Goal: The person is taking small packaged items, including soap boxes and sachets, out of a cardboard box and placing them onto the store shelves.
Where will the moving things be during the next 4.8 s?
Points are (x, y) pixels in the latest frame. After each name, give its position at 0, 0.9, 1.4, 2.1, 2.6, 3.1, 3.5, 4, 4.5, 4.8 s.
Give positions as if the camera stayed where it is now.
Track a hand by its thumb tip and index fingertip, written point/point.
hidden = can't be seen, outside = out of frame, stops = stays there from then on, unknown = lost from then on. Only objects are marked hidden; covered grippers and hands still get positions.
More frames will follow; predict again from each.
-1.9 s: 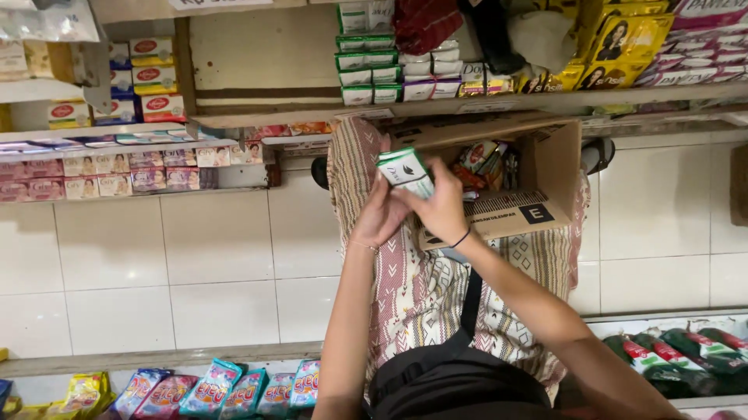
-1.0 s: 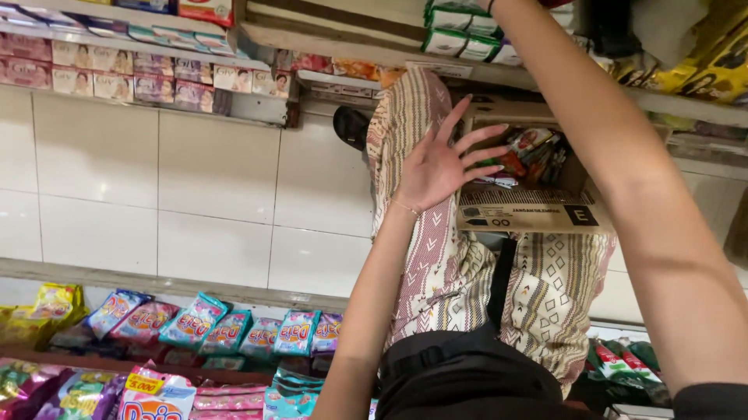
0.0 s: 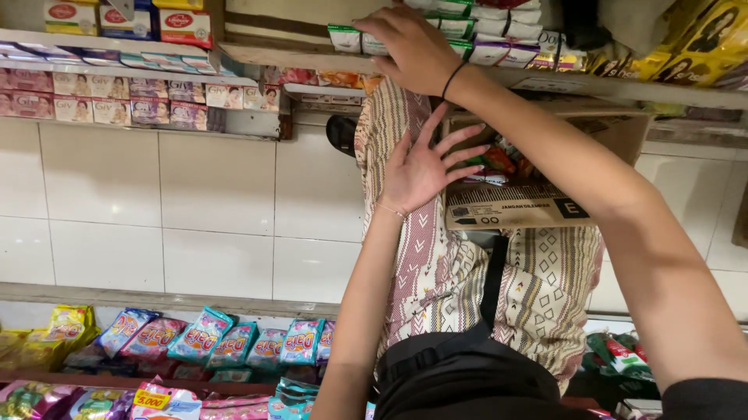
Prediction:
green and white Dove sachet bundle: (358, 41) (361, 37) (361, 37) (361, 37) (361, 37) (361, 37) (361, 37) (361, 37) (362, 60) (355, 45)
left hand: (405, 128)/(446, 103) (456, 159)/(454, 126) (498, 232)/(502, 216) (521, 226)/(518, 193) (513, 223)/(506, 191) (480, 238)/(481, 201) (472, 219)/(478, 204) (487, 228)/(500, 211) (357, 182)/(355, 158) (340, 134)/(339, 114)
right hand: (376, 59)/(360, 23) (470, 38)/(453, 42) (500, 128)/(503, 116) (506, 160)/(509, 145) (475, 174)/(470, 172) (483, 223)/(488, 193) (506, 223)/(508, 204) (485, 217)/(481, 191) (360, 60)/(350, 35) (356, 57)/(359, 29)

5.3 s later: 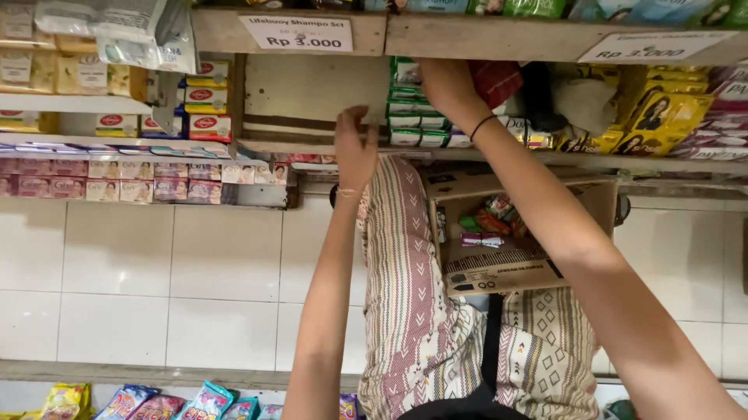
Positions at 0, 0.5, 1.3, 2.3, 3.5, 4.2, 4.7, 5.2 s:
green and white Dove sachet bundle: (408, 72) (407, 70) (442, 68) stops
purple and white Dove sachet bundle: hidden hidden hidden hidden (485, 212) (436, 218) (438, 214) (429, 221)
grey-beige cloth: (583, 104) (583, 104) (583, 104) (583, 104) (583, 104) (583, 104) (568, 95) (509, 177)
red plaid cloth: (498, 82) (498, 82) (498, 82) (498, 82) (498, 82) (476, 72) (589, 69) hidden
left hand: (371, 121)/(363, 107) (381, 131)/(377, 119) (412, 186)/(410, 168) (421, 209)/(424, 200) (433, 218)/(435, 204) (435, 219)/(447, 194) (438, 217)/(451, 193) (404, 194)/(447, 193)
right hand: (432, 69)/(413, 51) (411, 71)/(402, 54) (513, 212)/(519, 205) (498, 196)/(536, 188) (491, 211)/(493, 207) (479, 111)/(474, 95) (555, 106)/(589, 69) (518, 192)/(551, 165)

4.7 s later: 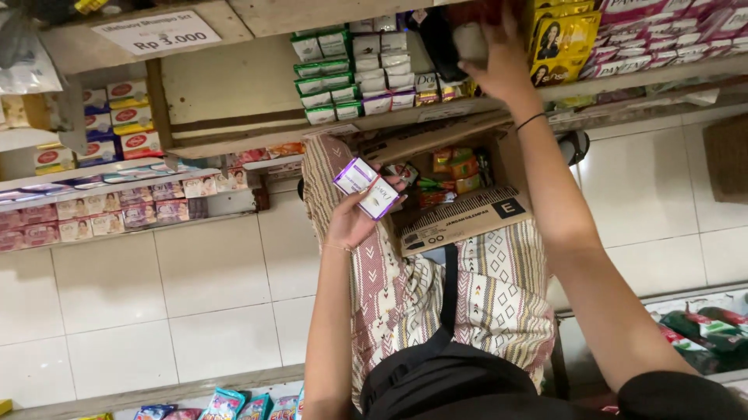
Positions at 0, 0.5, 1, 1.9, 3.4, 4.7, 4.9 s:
purple and white Dove sachet bundle: (367, 188) (364, 196) (364, 209) (377, 215) (366, 185) (364, 183) (360, 181)
grey-beige cloth: (472, 43) (418, 136) (358, 181) (376, 189) (385, 213) (375, 215) (379, 213)
left hand: (365, 190)/(378, 164) (332, 175)/(374, 166) (335, 183)/(369, 173) (349, 178)/(388, 182) (363, 186)/(365, 172) (341, 177)/(364, 152) (341, 181)/(364, 151)
right hand: (462, 57)/(482, 12) (426, 148)/(450, 115) (348, 199)/(347, 176) (370, 201)/(373, 175) (373, 200)/(392, 182) (358, 216)/(382, 175) (365, 207)/(383, 180)

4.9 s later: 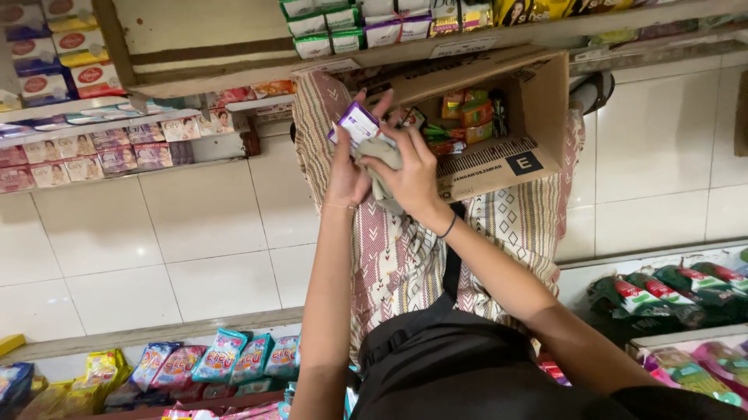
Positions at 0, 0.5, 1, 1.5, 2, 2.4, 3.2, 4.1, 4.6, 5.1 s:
purple and white Dove sachet bundle: (359, 128) (366, 138) (369, 142) (371, 145) (378, 198) (375, 225) (342, 211) (362, 214) (382, 207) (377, 204)
grey-beige cloth: (381, 167) (406, 144) (362, 134) (384, 128) (424, 199) (391, 207) (415, 199) (433, 187) (418, 205) (419, 236)
left hand: (337, 128)/(364, 92) (337, 124)/(364, 96) (324, 132)/(373, 115) (390, 141)/(390, 136) (401, 194)/(385, 170) (384, 211)/(377, 198) (346, 200)/(335, 182) (348, 214)/(353, 175) (381, 223)/(392, 169) (356, 202)/(360, 180)
right hand: (365, 159)/(385, 127) (406, 117)/(411, 109) (345, 137)/(368, 108) (376, 112)/(385, 111) (407, 196)/(417, 160) (376, 201)/(407, 199) (395, 205)/(423, 187) (462, 200)/(448, 146) (401, 213)/(409, 182) (401, 236)/(416, 215)

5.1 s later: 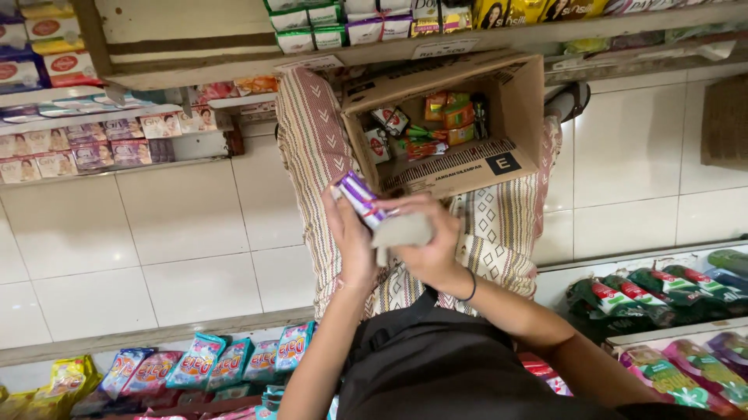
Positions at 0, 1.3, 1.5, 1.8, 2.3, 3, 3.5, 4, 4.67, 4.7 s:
purple and white Dove sachet bundle: (361, 199) (356, 212) (339, 189) (350, 202) (364, 218) (362, 196) (354, 192) (347, 166) hidden hidden
grey-beige cloth: (402, 231) (396, 181) (348, 207) (374, 227) (353, 198) outside outside stops
red plaid cloth: hidden hidden hidden hidden hidden outside outside (357, 196) stops
left hand: (340, 197)/(344, 176) (342, 203)/(353, 189) (339, 198)/(346, 184) (335, 190)/(355, 167) (356, 198)/(350, 176) (348, 186)/(355, 171) (331, 179)/(341, 147) (338, 178)/(370, 170) (338, 177)/(359, 156) (337, 177)/(355, 153)
right hand: (384, 230)/(399, 209) (390, 176)/(396, 153) (355, 214)/(358, 159) (394, 241)/(370, 198) (356, 204)/(355, 165) (379, 14)/outside outside (366, 215)/(353, 192) (364, 212)/(345, 191) (365, 212)/(346, 192)

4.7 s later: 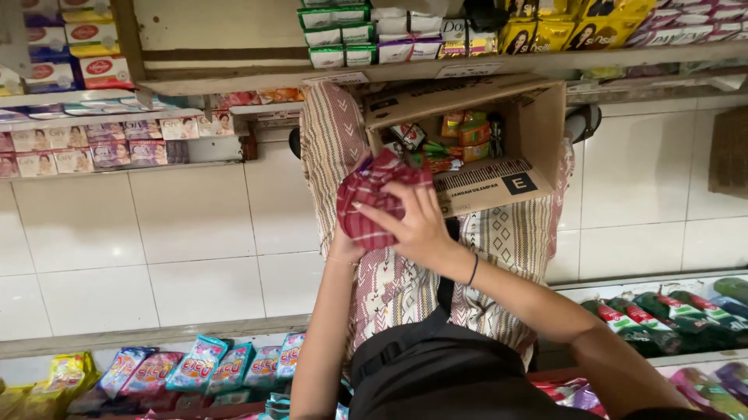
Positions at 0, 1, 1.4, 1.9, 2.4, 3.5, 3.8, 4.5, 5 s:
purple and white Dove sachet bundle: hidden (362, 175) (366, 175) (362, 182) (361, 192) (377, 197) (377, 206) (377, 226) hidden
red plaid cloth: (378, 199) (380, 205) (387, 205) (395, 198) (392, 203) (406, 208) (384, 201) (384, 195) (380, 200)
left hand: (356, 183)/(374, 160) (348, 177)/(376, 154) (349, 179)/(374, 149) (360, 182)/(369, 145) (347, 180)/(373, 172) (364, 181)/(373, 177) (376, 192)/(384, 185) (345, 187)/(379, 182) (344, 187)/(381, 184)
right hand: (382, 219)/(366, 198) (376, 216)/(370, 189) (382, 217)/(372, 197) (382, 227)/(382, 201) (386, 224)/(391, 194) (401, 212)/(404, 189) (360, 210)/(369, 182) (353, 197)/(368, 175) (356, 203)/(369, 180)

